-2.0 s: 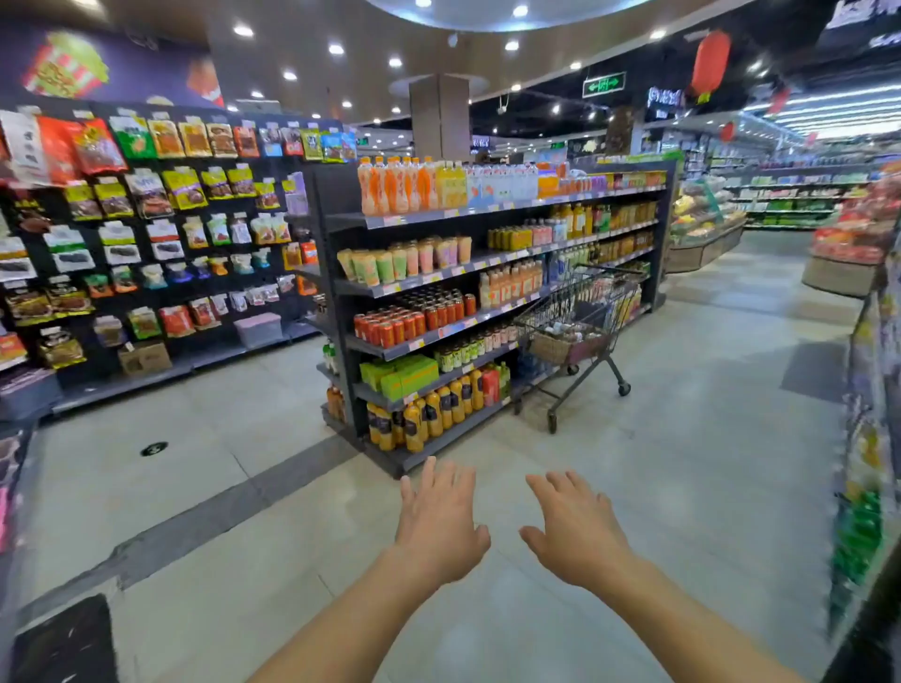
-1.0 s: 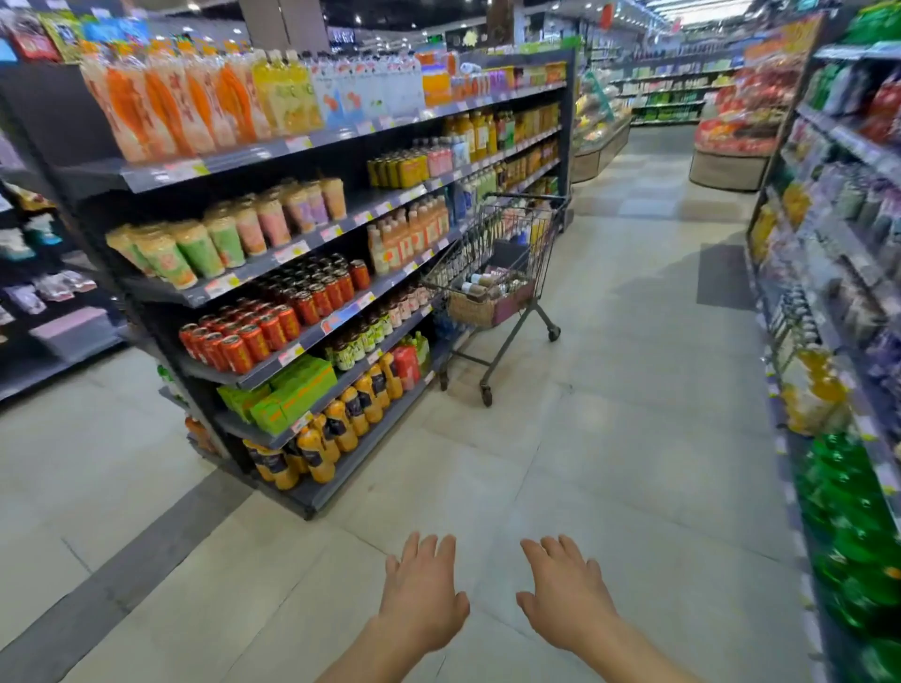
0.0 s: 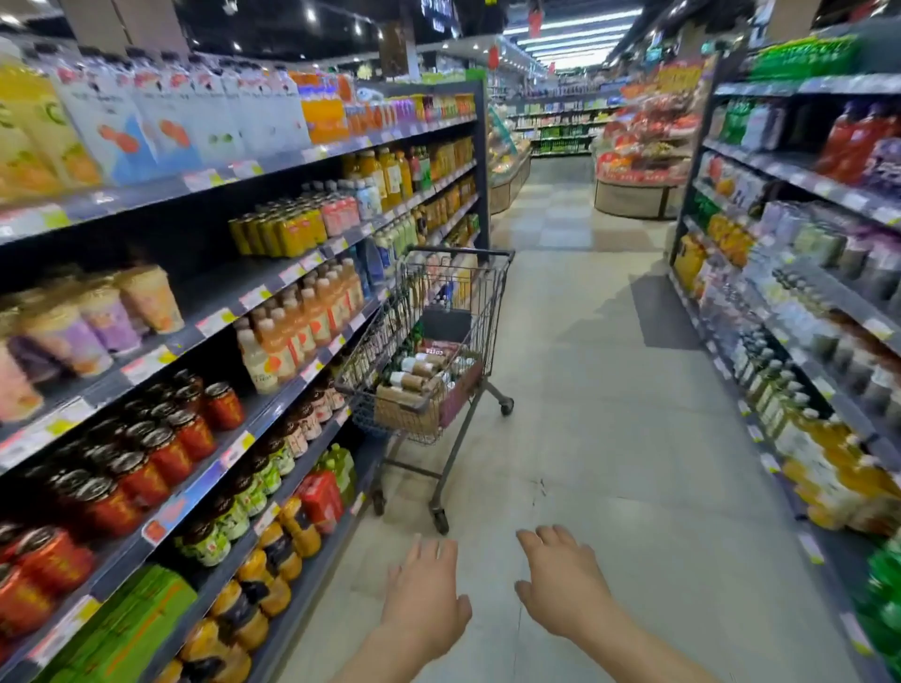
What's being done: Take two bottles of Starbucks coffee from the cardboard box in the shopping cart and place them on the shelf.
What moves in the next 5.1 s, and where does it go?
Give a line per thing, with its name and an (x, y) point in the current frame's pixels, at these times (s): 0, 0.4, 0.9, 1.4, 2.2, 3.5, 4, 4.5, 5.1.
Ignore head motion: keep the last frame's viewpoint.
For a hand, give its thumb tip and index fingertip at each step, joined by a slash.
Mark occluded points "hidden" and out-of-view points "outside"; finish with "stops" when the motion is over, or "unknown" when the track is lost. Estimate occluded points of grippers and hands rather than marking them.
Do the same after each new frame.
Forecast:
Starbucks coffee bottle, white label: hidden hidden hidden hidden hidden (398, 374) (386, 349) (344, 306) (288, 255)
Starbucks coffee bottle, white label: hidden hidden hidden hidden hidden (409, 365) (396, 338) (359, 300) (309, 251)
left hand: (466, 587)/(452, 540) (474, 432)/(460, 404) (441, 351)/(428, 333) (414, 308)/(405, 296) (403, 333)/(390, 336) (415, 373)/(409, 377) (402, 349)/(389, 354) (364, 313)/(346, 308) (312, 270)/(292, 262)
right hand: (518, 574)/(521, 528) (504, 424)/(503, 404) (462, 349)/(462, 335) (427, 306)/(429, 296) (413, 321)/(410, 319) (412, 369)/(420, 363) (399, 346)/(403, 341) (362, 314)/(358, 307) (309, 264)/(303, 252)

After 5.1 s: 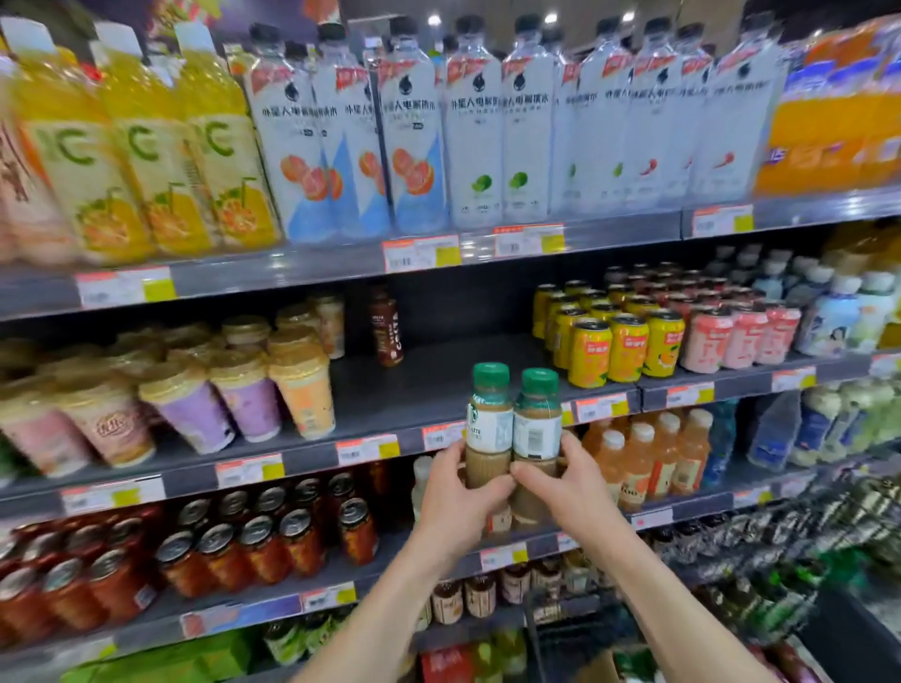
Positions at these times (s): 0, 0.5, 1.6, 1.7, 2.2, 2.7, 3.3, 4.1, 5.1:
Starbucks coffee bottle, white label: (489, 427) (445, 370) (464, 337) (464, 336) (458, 332) (455, 313) (466, 304) (463, 303) (462, 313)
Starbucks coffee bottle, white label: (536, 438) (488, 380) (507, 329) (505, 321) (491, 308) (495, 305) (491, 303) (492, 301) (492, 311)
left hand: (510, 483)/(490, 442) (468, 415)/(446, 376) (481, 374)/(454, 356) (481, 373)/(455, 356) (473, 368)/(452, 355) (466, 344)/(448, 334) (474, 331)/(456, 323) (470, 330)/(451, 322) (496, 369)/(489, 347)
right hand: (513, 468)/(524, 433) (472, 408)/(488, 371) (491, 357)/(512, 339) (492, 348)/(507, 333) (485, 335)/(497, 318) (488, 330)/(499, 313) (486, 329)/(497, 313) (490, 325)/(503, 309) (502, 362)/(506, 340)

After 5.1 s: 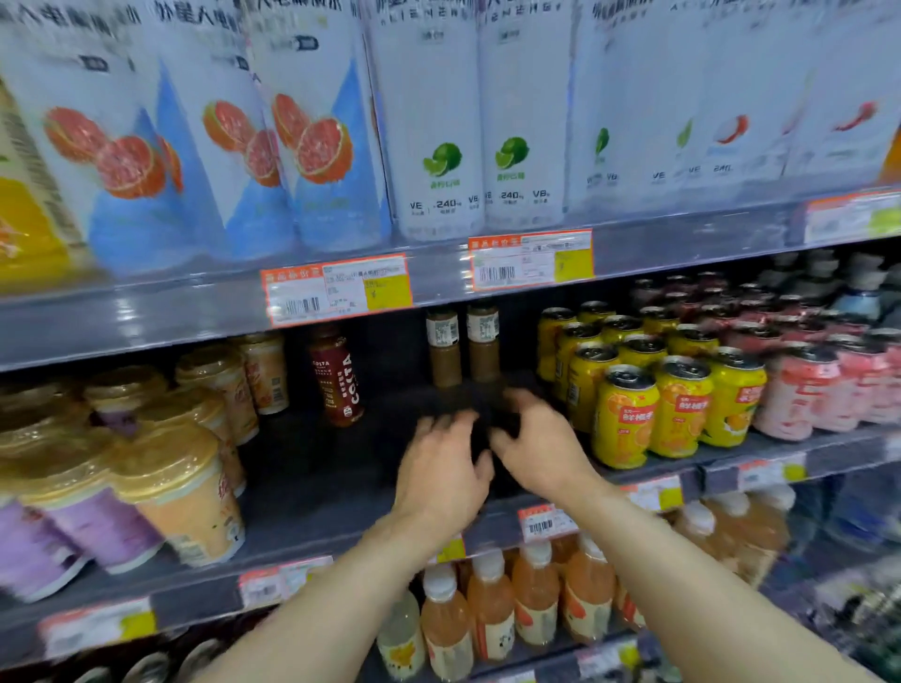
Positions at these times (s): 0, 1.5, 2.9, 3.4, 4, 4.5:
Starbucks coffee bottle, white label: hidden outside outside outside outside (534, 412)
left hand: (484, 446)/(474, 409) outside outside outside outside outside
right hand: (494, 431)/(499, 395) outside outside outside outside (507, 453)/(535, 408)

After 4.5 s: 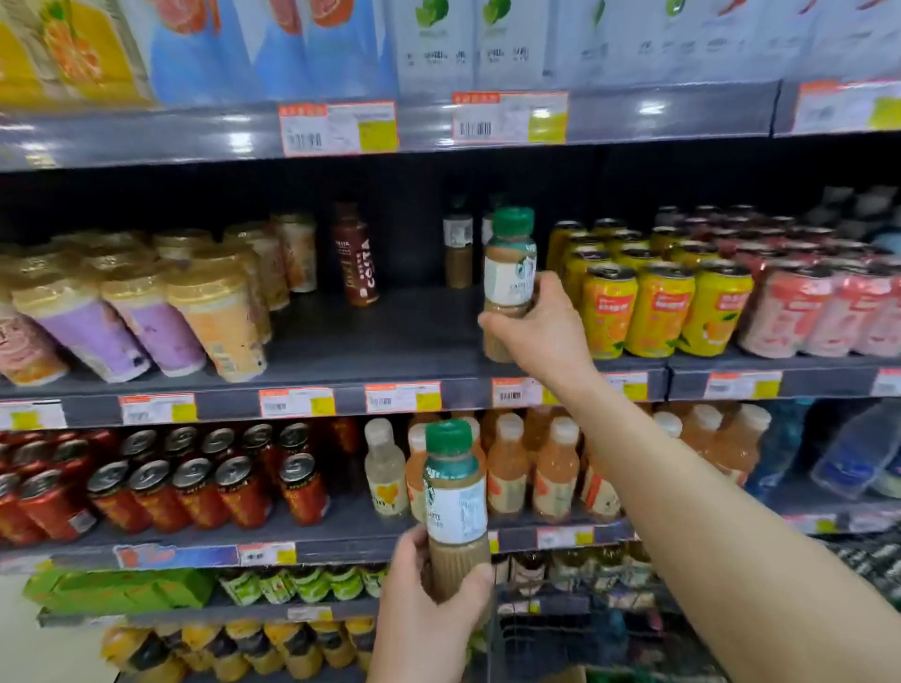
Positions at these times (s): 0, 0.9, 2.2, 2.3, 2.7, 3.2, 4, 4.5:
Starbucks coffee bottle, white label: (456, 514) (436, 426) (470, 304) (469, 280) (454, 263) (456, 248) stops
Starbucks coffee bottle, white label: (508, 283) (503, 245) stops
left hand: (489, 565)/(441, 518) (472, 481)/(432, 440) (476, 370)/(445, 322) (463, 365)/(416, 322) (413, 392)/(383, 366) (412, 397)/(382, 371) (409, 400)/(379, 376) (535, 551)/(516, 507)
right hand: (481, 318)/(515, 287) (484, 281)/(515, 268) (440, 348)/(455, 314) (437, 313)/(458, 287) (437, 290)/(462, 282) (448, 280)/(467, 274) (447, 304)/(462, 297) (582, 515)/(583, 493)

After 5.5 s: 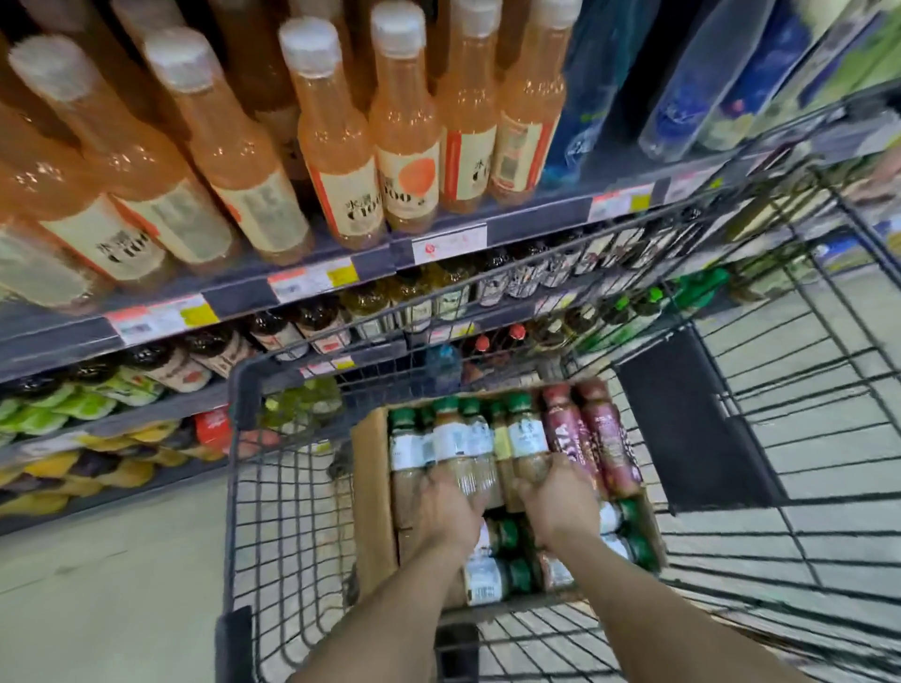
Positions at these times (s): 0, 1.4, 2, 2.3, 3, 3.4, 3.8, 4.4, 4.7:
Starbucks coffee bottle, white label: (453, 449) (189, 432) outside outside outside outside outside hidden hidden
Starbucks coffee bottle, white label: (528, 444) (309, 421) hidden hidden outside outside outside hidden hidden
left hand: (484, 487)/(443, 472) (269, 510)/(200, 438) outside outside outside outside outside unknown
right hand: (516, 482)/(547, 466) (328, 485)/(381, 434) unknown

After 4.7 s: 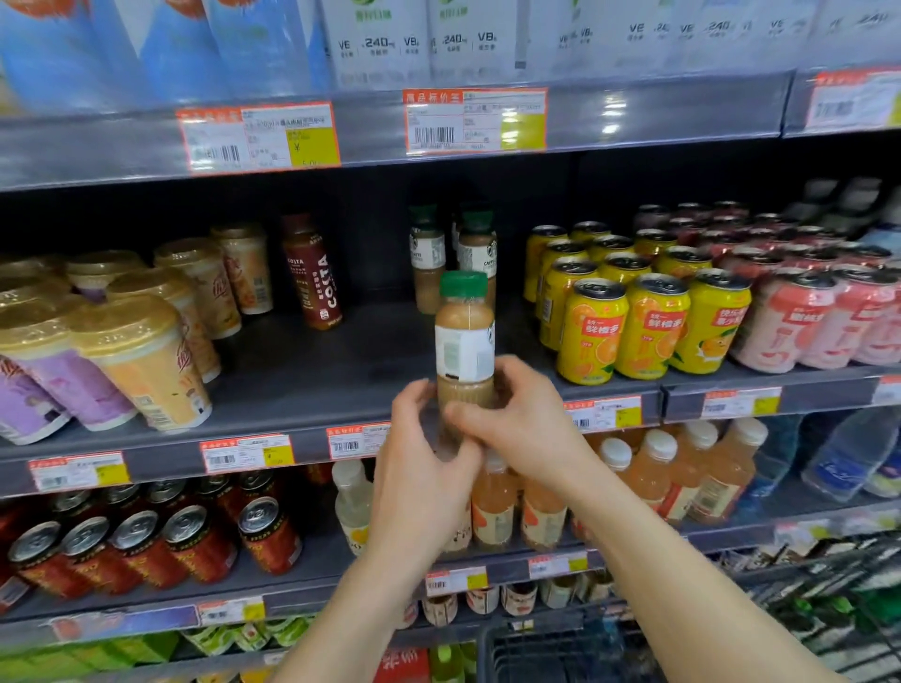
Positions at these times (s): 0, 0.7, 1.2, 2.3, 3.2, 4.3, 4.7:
Starbucks coffee bottle, white label: (465, 353) (489, 277) (485, 275) (483, 283) stops
left hand: (484, 434)/(443, 381) (414, 455)/(383, 397) (415, 455)/(382, 394) outside outside outside unknown
right hand: (449, 413)/(463, 367) (464, 328)/(501, 305) (465, 325)/(503, 302) outside outside outside unknown

